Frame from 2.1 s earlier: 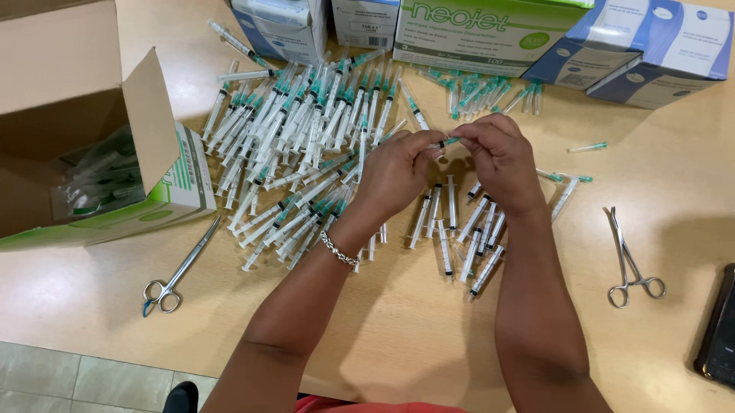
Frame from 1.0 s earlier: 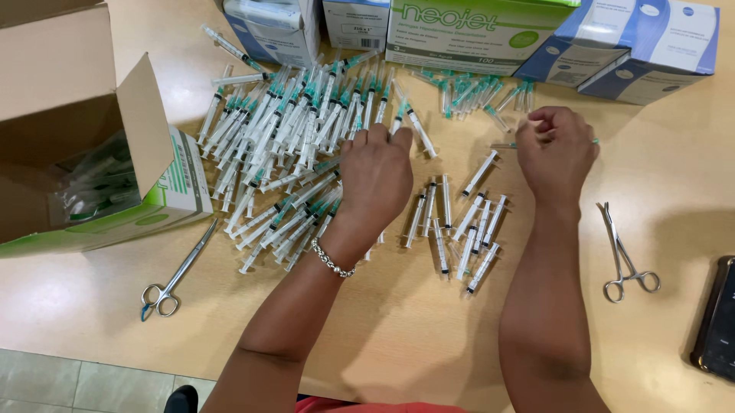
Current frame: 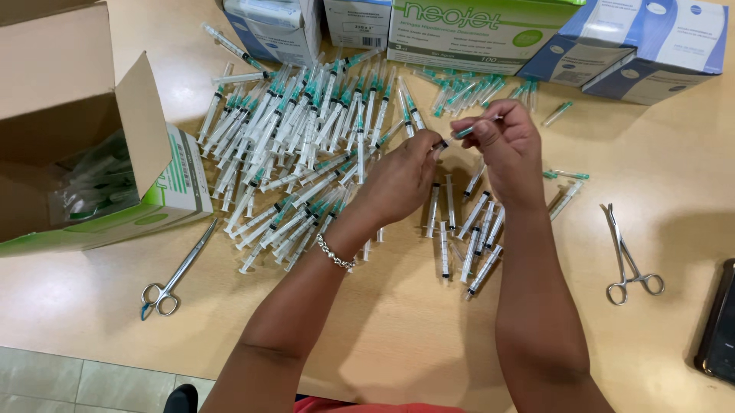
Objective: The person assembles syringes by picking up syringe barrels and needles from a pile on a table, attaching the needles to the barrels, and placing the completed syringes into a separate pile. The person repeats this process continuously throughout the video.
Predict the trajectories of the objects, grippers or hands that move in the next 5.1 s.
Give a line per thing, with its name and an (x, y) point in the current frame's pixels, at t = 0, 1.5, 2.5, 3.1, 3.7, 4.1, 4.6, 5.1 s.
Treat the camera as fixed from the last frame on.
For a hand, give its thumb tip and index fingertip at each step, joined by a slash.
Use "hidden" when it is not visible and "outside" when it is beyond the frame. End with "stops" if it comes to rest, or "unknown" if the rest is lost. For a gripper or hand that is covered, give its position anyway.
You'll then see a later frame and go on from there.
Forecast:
clear syringe barrel: (434, 149) (385, 163) hidden (386, 196) stops
capped needle with green hub: (473, 128) hidden hidden (396, 158) stops
clear syringe barrel: (433, 210) (433, 210) hidden (401, 272) (396, 271) (409, 267) stops
capped needle with green hub: (557, 114) hidden (517, 191) (444, 272) (435, 261) (445, 256) (444, 252) (433, 258)
left hand: (435, 154)/(437, 144) (387, 166)/(409, 137) (421, 198)/(413, 192) (401, 281)/(411, 263) (394, 277)/(408, 267) (407, 274)/(418, 261) (408, 271)/(424, 262) (402, 282)/(421, 254)
right hand: (479, 121)/(487, 119) (521, 123)/(513, 108) (516, 194)/(520, 192) (455, 261)/(455, 255) (444, 251)/(448, 248) (458, 245)/(459, 244) (441, 254)/(448, 247) (434, 247)/(444, 247)

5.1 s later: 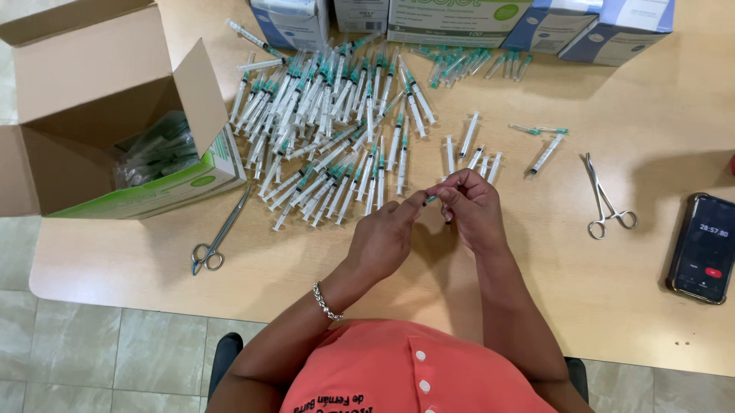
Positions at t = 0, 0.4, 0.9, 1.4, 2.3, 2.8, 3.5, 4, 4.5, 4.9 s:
clear syringe barrel: (420, 204) (380, 189) (383, 181) (383, 181) hidden hidden hidden hidden hidden hidden
capped needle with green hub: (436, 196) (382, 158) (385, 157) (385, 157) hidden hidden hidden hidden hidden hidden
clear syringe barrel: (446, 207) (446, 207) (446, 207) (445, 205) (425, 185) (422, 190) (429, 195) (423, 182) hidden hidden
capped needle with green hub: (525, 130) (525, 130) (524, 131) (539, 147) (451, 175) (445, 179) (440, 187) (442, 172) hidden hidden
left hand: (412, 217)/(426, 193) (360, 168)/(375, 142) (437, 203)/(443, 200) (439, 204)/(436, 203) (424, 191)/(433, 184) (421, 198)/(425, 185) (420, 198)/(427, 201) (413, 201)/(412, 179) (365, 167)/(363, 145) (371, 175)/(367, 154)
right hand: (437, 188)/(445, 188) (523, 136)/(518, 130) (523, 129)/(527, 132) (524, 133)/(527, 130) (459, 164)/(461, 167) (446, 169)/(455, 171) (442, 179)/(453, 173) (439, 172)/(448, 163) (471, 131)/(474, 124) (425, 64)/(423, 54)

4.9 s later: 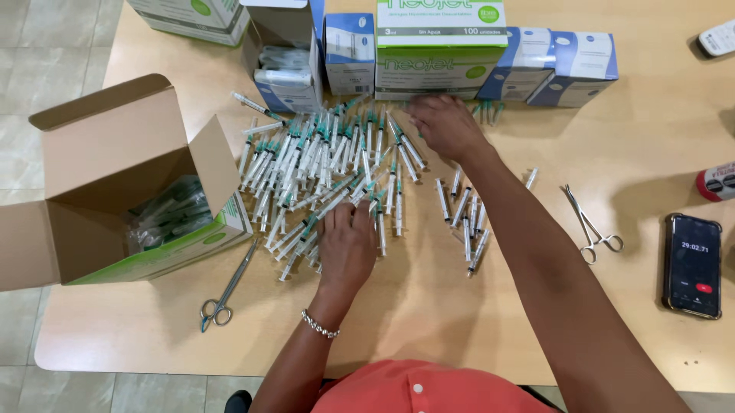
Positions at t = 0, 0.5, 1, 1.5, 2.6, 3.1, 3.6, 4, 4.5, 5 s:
clear syringe barrel: (442, 198) (442, 198) (442, 198) (442, 198) (456, 209) (442, 212) (435, 214) (433, 215) (438, 240) (411, 205)
capped needle with green hub: hidden hidden (419, 116) (440, 131) (539, 169) (468, 199) (457, 202) (453, 206) (450, 228) (437, 191)
left hand: (370, 220)/(365, 201) (419, 235)/(420, 227) (434, 244)/(436, 239) (431, 239)/(434, 231) (454, 205)/(450, 202) (440, 220)/(448, 207) (432, 222)/(435, 210) (435, 221)/(435, 213) (440, 236)/(444, 247) (407, 221)/(415, 198)
right hand: (410, 118)/(407, 110) (424, 131)/(420, 123) (417, 126)/(415, 122) (442, 142)/(442, 139) (545, 163)/(547, 163) (474, 188)/(481, 190) (458, 195)/(466, 196) (451, 198)/(460, 199) (454, 222)/(457, 211) (465, 191)/(471, 178)

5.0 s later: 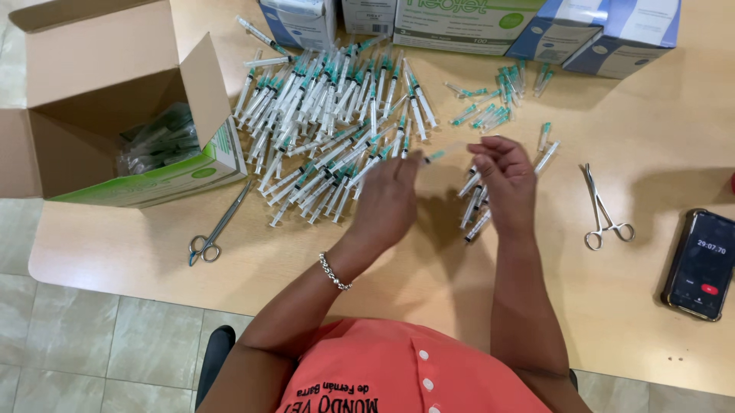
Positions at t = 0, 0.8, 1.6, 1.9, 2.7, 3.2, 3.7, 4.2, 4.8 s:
clear syringe barrel: hidden (475, 179) (475, 179) (475, 179) (448, 183) (426, 212) (422, 173) hidden hidden
capped needle with green hub: hidden hidden hidden (447, 190) (426, 186) (409, 210) (410, 149) hidden hidden
clear syringe barrel: hidden hidden hidden hidden hidden (474, 177) (474, 177) (464, 182) (521, 166)
left hand: (407, 181)/(419, 157) (444, 210)/(454, 207) (440, 205)/(442, 202) (429, 197)/(432, 194) (409, 195)/(416, 187) (402, 212)/(405, 212) (402, 175)/(391, 141) (369, 151)/(377, 128) (455, 95)/(462, 83)
right hand: (474, 156)/(484, 141) (505, 134)/(493, 120) (491, 150)/(488, 149) (481, 157)/(485, 148) (467, 182)/(455, 177) (433, 216)/(428, 207) (423, 191)/(425, 160) (476, 179)/(469, 176) (511, 166)/(521, 159)

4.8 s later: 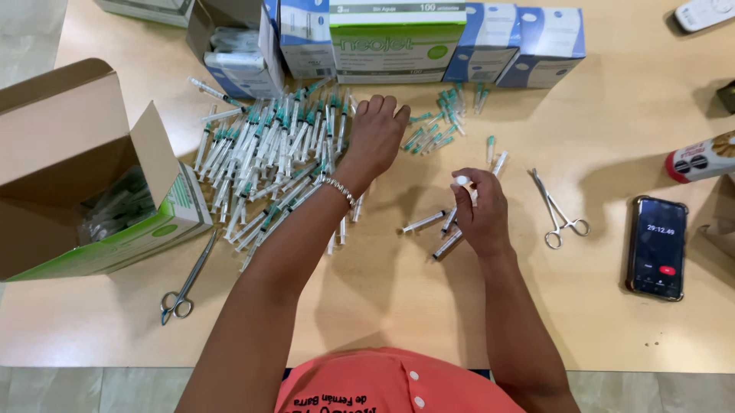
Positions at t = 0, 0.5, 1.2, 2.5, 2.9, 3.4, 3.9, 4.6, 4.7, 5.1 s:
clear syringe barrel: (464, 184) (496, 167) (477, 173) (427, 198) (342, 188) stops
capped needle with green hub: hidden (436, 162) (438, 182) (400, 203) hidden hidden hidden hidden hidden hidden
clear syringe barrel: (500, 164) (500, 164) (500, 164) (500, 164) (498, 164) (511, 160) (505, 166) (458, 184) (448, 192) (445, 198)
capped needle with green hub: hidden hidden hidden hidden hidden hidden (425, 144) (419, 194) (415, 212) (416, 222)
left hand: (399, 124)/(403, 112) (423, 169)/(434, 166) (429, 183)/(433, 184) (394, 213)/(399, 210) (305, 161)/(312, 160) (415, 122)/(416, 118) (418, 152)/(432, 140) (415, 196)/(421, 202) (414, 210)/(418, 224) (415, 222)/(418, 238)
right hand: (455, 184)/(462, 176) (487, 167)/(519, 157) (468, 174)/(502, 154) (425, 208)/(439, 178) (488, 171)/(506, 163) (510, 165)/(512, 157) (503, 164)/(499, 160) (445, 184)/(446, 182) (443, 196)/(445, 177) (431, 207)/(428, 203)

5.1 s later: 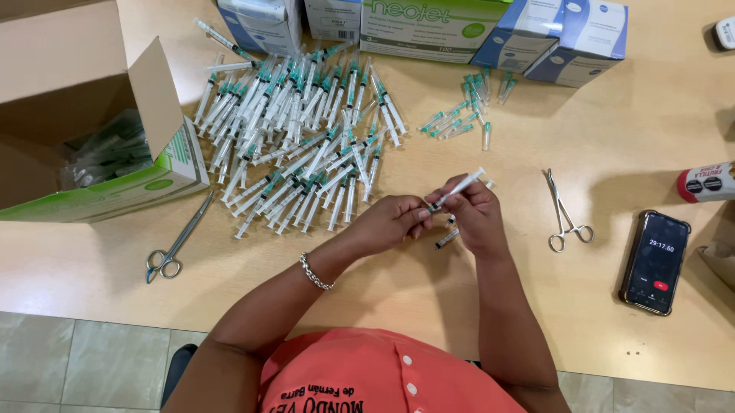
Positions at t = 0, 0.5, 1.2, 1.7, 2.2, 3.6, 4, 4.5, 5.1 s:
clear syringe barrel: (458, 188) (433, 220) hidden hidden hidden hidden hidden hidden hidden
capped needle with green hub: (428, 210) (421, 180) hidden hidden hidden hidden hidden hidden hidden
clear syringe barrel: (431, 208) (431, 208) (431, 208) (432, 195) (407, 184) (396, 194) (391, 194) (390, 196) (305, 145)
capped needle with green hub: (487, 135) (487, 135) (488, 135) (476, 168) (462, 162) (407, 184) (400, 182) (398, 181) (298, 119)
clear syringe barrel: hidden hidden (462, 203) (462, 203) (462, 203) hidden hidden hidden (457, 189)
left hand: (427, 210)/(428, 227) (405, 179)/(410, 179) (327, 141)/(329, 119) (416, 203)/(409, 198) (394, 199)/(401, 184) (380, 200)/(394, 197) (378, 198)/(393, 194) (377, 200)/(392, 197) (309, 165)/(311, 135)
right hand: (446, 197)/(443, 192) (427, 207)/(423, 200) (487, 136)/(495, 123) (488, 162)/(477, 156) (471, 161)/(475, 162) (424, 177)/(428, 176) (409, 175)/(416, 175) (406, 177)/(413, 172) (450, 198)/(470, 190)

